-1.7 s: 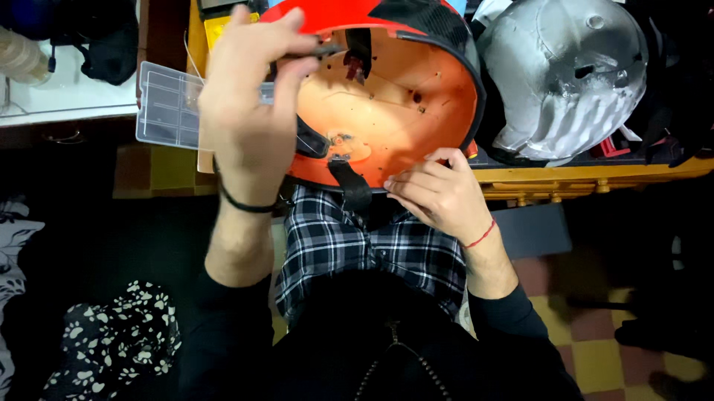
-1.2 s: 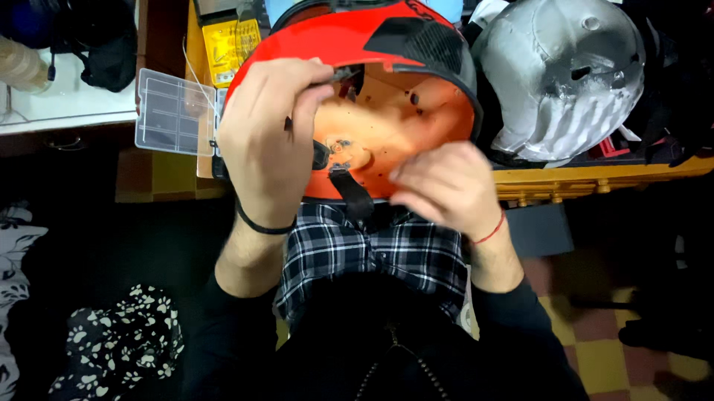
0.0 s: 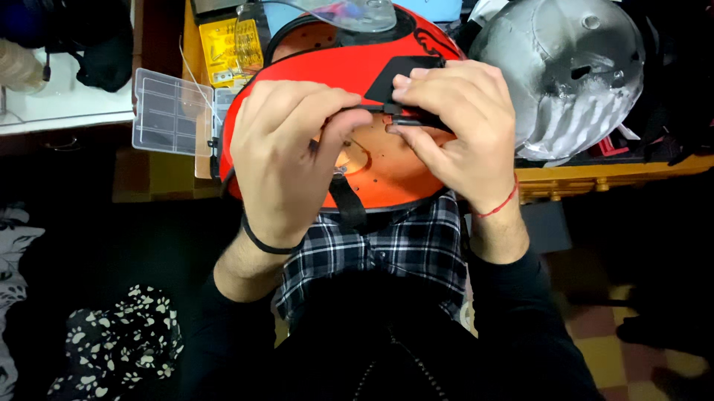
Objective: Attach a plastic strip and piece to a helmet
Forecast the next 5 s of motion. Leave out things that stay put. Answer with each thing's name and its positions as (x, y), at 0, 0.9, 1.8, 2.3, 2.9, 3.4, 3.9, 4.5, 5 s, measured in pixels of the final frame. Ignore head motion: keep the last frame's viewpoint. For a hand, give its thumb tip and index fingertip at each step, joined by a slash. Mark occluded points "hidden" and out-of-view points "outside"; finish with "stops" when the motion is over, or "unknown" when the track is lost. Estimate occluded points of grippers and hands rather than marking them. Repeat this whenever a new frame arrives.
small black plastic strip: (370, 108) (367, 118) (363, 111) (378, 120) (376, 128) (359, 122) (360, 121) (364, 118) (385, 128)
left hand: (360, 102)/(356, 104) (350, 112)/(353, 118) (353, 114)/(362, 102) (359, 118)/(367, 115) (338, 121)/(364, 128) (347, 128)/(327, 79) (339, 122)/(338, 97) (343, 118)/(342, 94) (358, 117)/(382, 109)
right hand: (386, 118)/(399, 98) (388, 119)/(399, 107) (384, 127)/(403, 92) (386, 123)/(406, 94) (389, 129)/(389, 107) (384, 126)/(396, 115) (391, 116)/(400, 112) (386, 118)/(402, 108) (388, 124)/(404, 126)

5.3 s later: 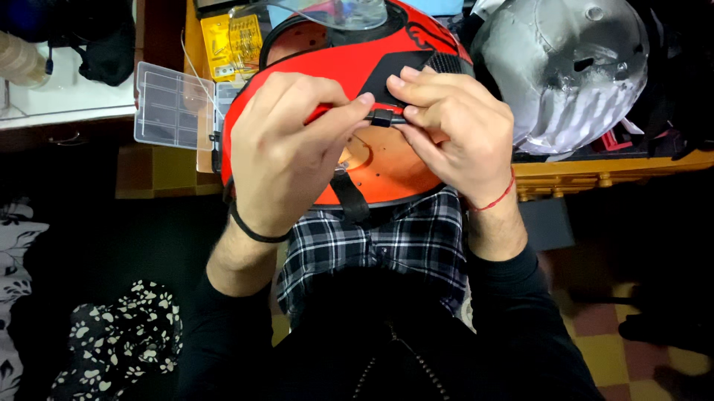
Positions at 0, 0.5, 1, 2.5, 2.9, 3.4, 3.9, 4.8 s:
small black plastic strip: (375, 117) (382, 120) (370, 116) (369, 99) (369, 90) (383, 76) (394, 85) (400, 81)
left hand: (360, 102)/(366, 103) (366, 110)/(374, 114) (375, 123)/(362, 95) (323, 94)/(327, 105) (321, 83)/(328, 95) (367, 81)/(367, 56) (381, 63)/(386, 68) (393, 71)/(386, 72)
right hand: (394, 116)/(417, 124) (394, 118)/(416, 126) (376, 128)/(389, 106) (395, 99)/(405, 92) (393, 92)/(403, 82) (395, 79)/(407, 70) (400, 77)/(405, 69) (397, 79)/(416, 82)

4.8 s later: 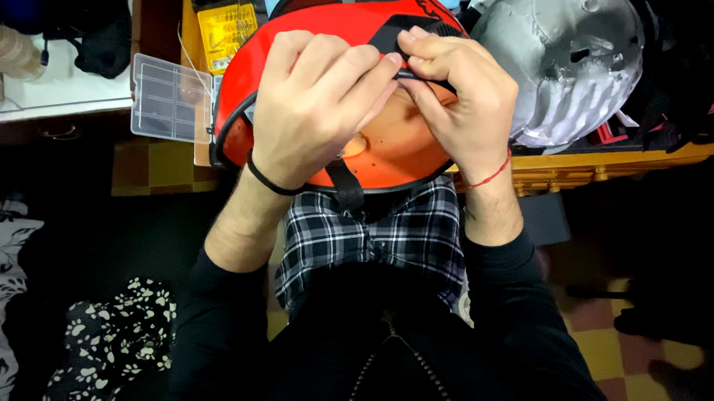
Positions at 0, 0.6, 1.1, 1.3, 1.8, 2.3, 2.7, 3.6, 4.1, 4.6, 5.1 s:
red helmet shell: (348, 85) (349, 84) (350, 84) (349, 84) (353, 87) (353, 92) (353, 91) (350, 83) (347, 69) stops
small black plastic strip: (400, 71) (383, 52) (393, 84) (393, 87) (370, 75) (366, 112) (371, 130) (389, 94) (393, 44) (370, 22) (359, 26)
left hand: (394, 61)/(386, 62) (372, 50)/(373, 41) (387, 106)/(384, 78) (388, 105)/(379, 90) (358, 70)/(358, 68) (355, 107)/(359, 104) (361, 122)/(360, 117) (372, 86)/(380, 87) (368, 36)/(382, 32) (339, 16)/(357, 18) (353, 4)/(354, 0)
right hand: (398, 70)/(416, 73) (398, 68)/(418, 70) (419, 66)/(424, 69) (421, 64)/(425, 69) (405, 80)/(423, 83) (417, 116)/(425, 124) (413, 130)/(422, 144) (407, 99)/(420, 103) (414, 40)/(399, 30) (418, 26)/(402, 14) (413, 37)/(418, 9)

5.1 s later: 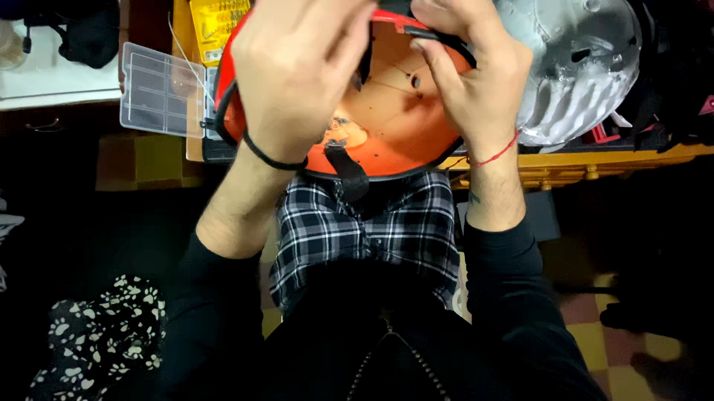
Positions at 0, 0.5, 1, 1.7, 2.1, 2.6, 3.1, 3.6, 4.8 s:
red helmet shell: (353, 67) (358, 68) (360, 66) (372, 64) (369, 85) (364, 76) (375, 66) (377, 56) (355, 62)
small black plastic strip: (368, 22) (357, 26) (360, 21) (344, 55) (376, 85) (409, 48) (409, 36) (293, 76) (176, 10)
left hand: outside (340, 25)/(342, 21) (342, 21)/(349, 16) (331, 50)/(337, 43) (364, 78)/(363, 73) (396, 36)/(395, 39) (395, 16)/(394, 25) (288, 66)/(304, 67) (177, 22)/(210, 36)
right hand: (418, 35)/(425, 6) (467, 19)/(439, 6) (447, 20)/(437, 4) (473, 19)/(465, 16) (454, 68)/(450, 65) (437, 67)/(446, 46) (486, 34)/(484, 24) (493, 43)/(499, 11) (484, 107)/(477, 60)

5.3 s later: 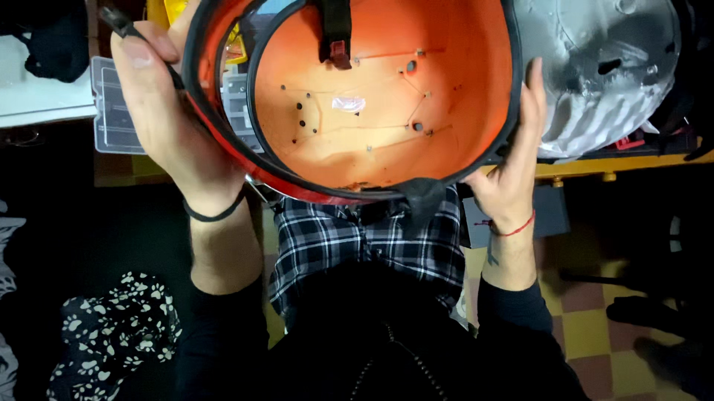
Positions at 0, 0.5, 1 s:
red helmet shell: (357, 82) (381, 66) (378, 78)
small black plastic strip: (127, 30) (164, 15) (163, 13)
left hand: (139, 53)/(177, 66) (178, 42)/outside (175, 28)/(211, 38)
right hand: (453, 171)/(530, 77) (480, 170)/(510, 120) (449, 177)/(485, 163)

